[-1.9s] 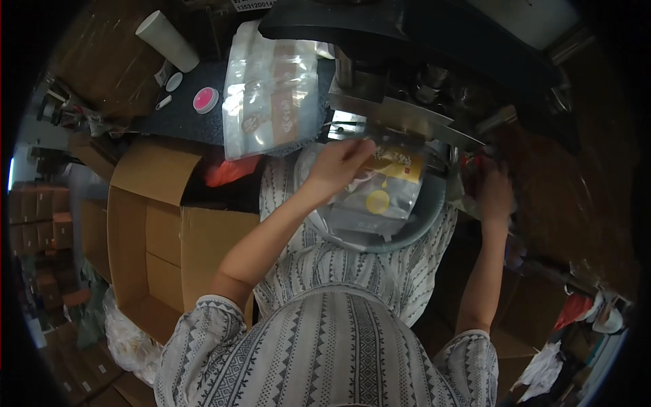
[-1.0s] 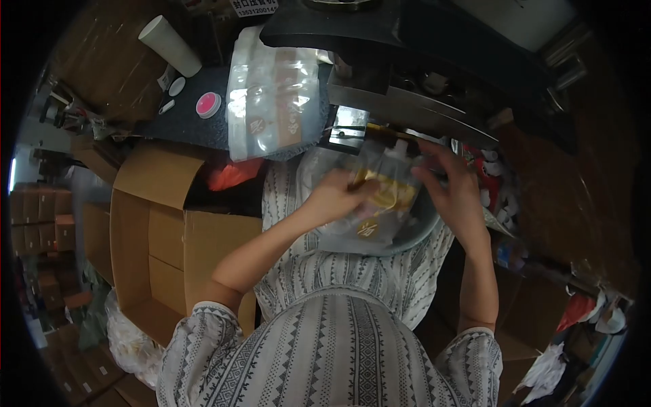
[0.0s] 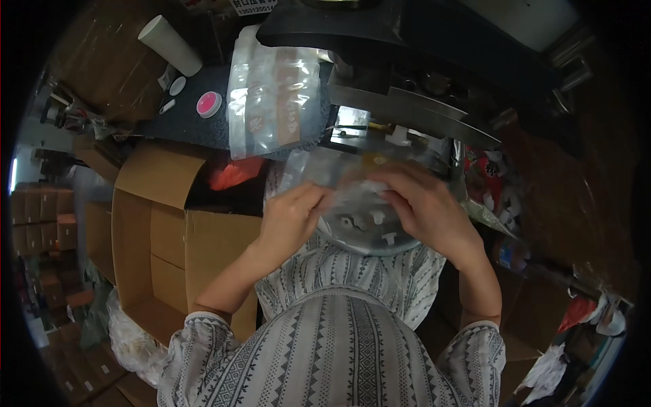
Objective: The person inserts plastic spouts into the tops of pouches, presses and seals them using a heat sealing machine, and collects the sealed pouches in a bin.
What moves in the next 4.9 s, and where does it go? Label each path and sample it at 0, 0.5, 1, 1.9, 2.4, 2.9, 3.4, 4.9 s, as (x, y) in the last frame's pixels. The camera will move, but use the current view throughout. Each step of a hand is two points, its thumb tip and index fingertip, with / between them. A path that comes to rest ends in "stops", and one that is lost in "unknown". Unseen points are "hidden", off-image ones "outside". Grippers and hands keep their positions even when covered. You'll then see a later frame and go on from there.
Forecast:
clear pouch with yellow label: (331, 181) (386, 190) (384, 188) hidden hidden hidden hidden hidden
clear pouch with yellow label: hidden (275, 114) (288, 166) (385, 188) hidden hidden hidden hidden
clear pouch with yellow label: hidden hidden (274, 104) (274, 111) (320, 179) (381, 187) (383, 187) hidden
clear pouch with yellow label: hidden hidden hidden hidden (271, 86) (271, 86) (280, 157) (380, 191)
clear pouch with yellow label: hidden hidden hidden hidden hidden hidden (272, 83) (269, 120)
white plastic spout: hidden hidden (423, 175) (408, 150) (398, 136) hidden hidden hidden
white plastic spout: hidden hidden hidden hidden hidden hidden (421, 171) (390, 165)
left hand: (319, 197)/(324, 189) (379, 160)/(376, 166) (288, 176)/(292, 164) (295, 132)/(289, 116) (312, 192)/(313, 186) (376, 156)/(377, 166) (284, 169)/(282, 161) (293, 109)/(274, 88)
right hand: (386, 190)/(379, 168) (492, 198)/(500, 183) (418, 179)/(429, 168) (481, 184)/(484, 173) (372, 192)/(370, 168) (475, 164)/(482, 150) (432, 177)/(437, 166) (480, 167)/(479, 156)

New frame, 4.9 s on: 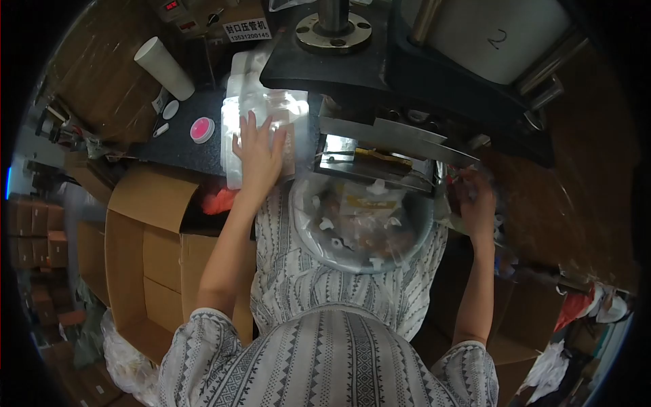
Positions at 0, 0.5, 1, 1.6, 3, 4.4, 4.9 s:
clear pouch with yellow label: (262, 148) (305, 197) (373, 213) (375, 210) hidden hidden hidden
clear pouch with yellow label: hidden (264, 134) (264, 134) (268, 162) (375, 211) hidden hidden
clear pouch with yellow label: hidden hidden hidden hidden (266, 132) (376, 219) (374, 207)
white plastic spout: hidden (406, 200) (388, 162) hidden hidden hidden hidden
left hand: (284, 136)/(265, 115) (296, 206)/(296, 199) (367, 206)/(364, 209) (275, 183)/(274, 175) (366, 176)/(365, 179) (371, 202)/(369, 205) (299, 164)/(286, 139)
right hand: (462, 183)/(461, 173) (409, 204)/(415, 194) (414, 199)/(420, 178) (447, 202)/(447, 187) (468, 197)/(475, 191) (429, 201)/(429, 179) (465, 179)/(468, 167)

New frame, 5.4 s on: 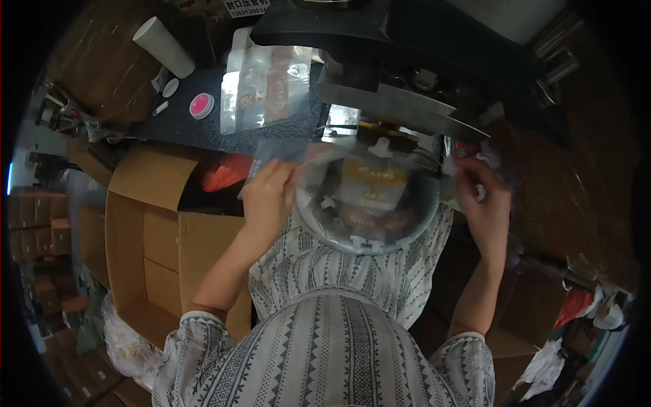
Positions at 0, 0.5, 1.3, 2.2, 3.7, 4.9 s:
clear pouch with yellow label: (285, 168) (369, 200) (380, 183) hidden hidden hidden
clear pouch with yellow label: (264, 98) (264, 98) (271, 103) (327, 185) hidden hidden
clear pouch with yellow label: hidden hidden hidden (272, 117) (364, 202) hidden
clear pouch with yellow label: hidden hidden hidden hidden (271, 101) (327, 181)
white plastic spout: (451, 166) (398, 165) hidden hidden hidden hidden
left hand: (293, 176)/(296, 168) (367, 199)/(361, 201) (290, 72)/(274, 55) (310, 197)/(315, 189) (353, 203)/(350, 201) (314, 195)/(315, 188)
right hand: (455, 178)/(458, 166) (413, 177)/(414, 158) (475, 184)/(475, 171) (386, 195)/(378, 173) (393, 185)/(385, 161) (370, 190)/(364, 164)

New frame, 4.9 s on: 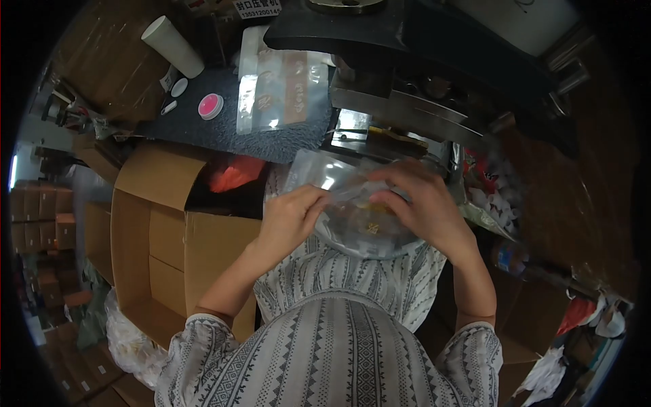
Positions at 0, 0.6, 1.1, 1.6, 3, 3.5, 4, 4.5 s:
clear pouch with yellow label: (336, 185) (382, 185) (386, 197) hidden hidden hidden hidden hidden
clear pouch with yellow label: (281, 99) (281, 99) (281, 99) (283, 109) (386, 191) (386, 193) hidden hidden
clear pouch with yellow label: hidden hidden hidden hidden (279, 94) (279, 125) (337, 182) (386, 186)
left hand: (322, 199)/(324, 192) (368, 167)/(370, 175) (298, 154)/(300, 144) (312, 134)/(296, 107) (382, 169)/(382, 178) (298, 154)/(291, 125) (331, 201)/(331, 198) (378, 159)/(382, 168)
right hand: (379, 196)/(374, 170) (345, 243)/(344, 226) (350, 196)/(347, 178) (476, 234)/(477, 226) (449, 187)/(453, 167) (475, 183)/(476, 161) (385, 189)/(380, 168) (472, 170)/(479, 161)

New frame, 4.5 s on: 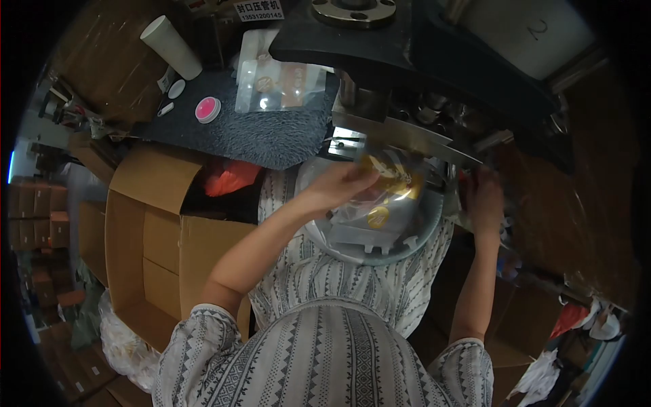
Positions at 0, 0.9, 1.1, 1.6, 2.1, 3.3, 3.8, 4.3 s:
clear pouch with yellow label: (280, 85) (271, 123) (272, 147) (357, 216) (382, 198) hidden hidden hidden
clear pouch with yellow label: hidden hidden hidden (274, 110) (274, 110) (382, 201) (381, 190) hidden
clear pouch with yellow label: hidden hidden hidden hidden hidden (276, 108) (276, 119) (333, 195)
white plastic spout: hidden hidden hidden hidden hidden (397, 151) (393, 158) (388, 165)
left hand: (375, 168)/(379, 177) (300, 141)/(283, 114) (290, 170)/(289, 151) (345, 217)/(345, 212) (360, 155)/(355, 154) (374, 184)/(371, 191) (299, 149)/(294, 125) (330, 210)/(331, 206)
right hand: (467, 179)/(475, 170) (475, 199)/(478, 188) (472, 193)/(478, 182) (391, 206)/(391, 186) (480, 189)/(485, 176) (437, 192)/(440, 173) (475, 190)/(477, 178) (375, 207)/(382, 190)

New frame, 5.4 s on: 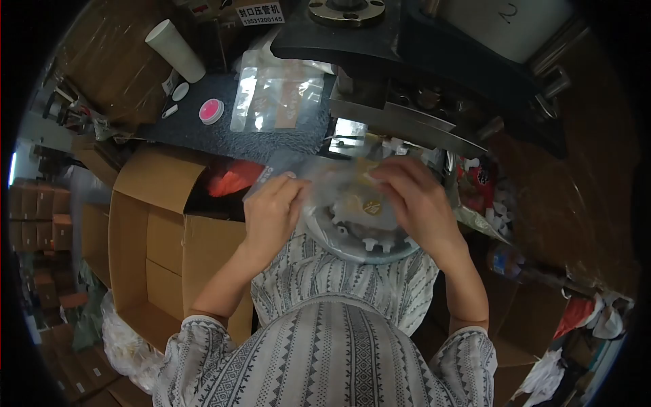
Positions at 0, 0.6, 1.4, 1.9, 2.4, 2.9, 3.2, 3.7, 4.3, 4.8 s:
clear pouch with yellow label: (305, 178) (382, 197) (363, 201) hidden hidden hidden hidden hidden hidden hidden
clear pouch with yellow label: (275, 102) (275, 102) (314, 173) (380, 198) (361, 193) (361, 193) hidden hidden hidden hidden
clear pouch with yellow label: hidden hidden (277, 93) (277, 93) (270, 86) (274, 120) (282, 144) (372, 215) (379, 205) (381, 186)
white plastic spout: hidden hidden hidden hidden hidden hidden (442, 187) (399, 178) (408, 169) hidden
left hand: (302, 189)/(301, 184) (376, 164)/(376, 173) (308, 190)/(309, 181) (379, 171)/(374, 182) (290, 74)/(275, 55) (301, 126)/(279, 105) (281, 175)/(283, 162) (359, 215)/(359, 211) (370, 204)/(366, 208) (313, 134)/(294, 114)
right hand: (385, 190)/(381, 173) (466, 173)/(469, 161) (389, 191)/(391, 173) (422, 194)/(434, 165) (479, 192)/(490, 178) (479, 187)/(484, 173) (444, 193)/(447, 181) (398, 189)/(408, 181) (418, 187)/(426, 172) (472, 178)/(473, 170)

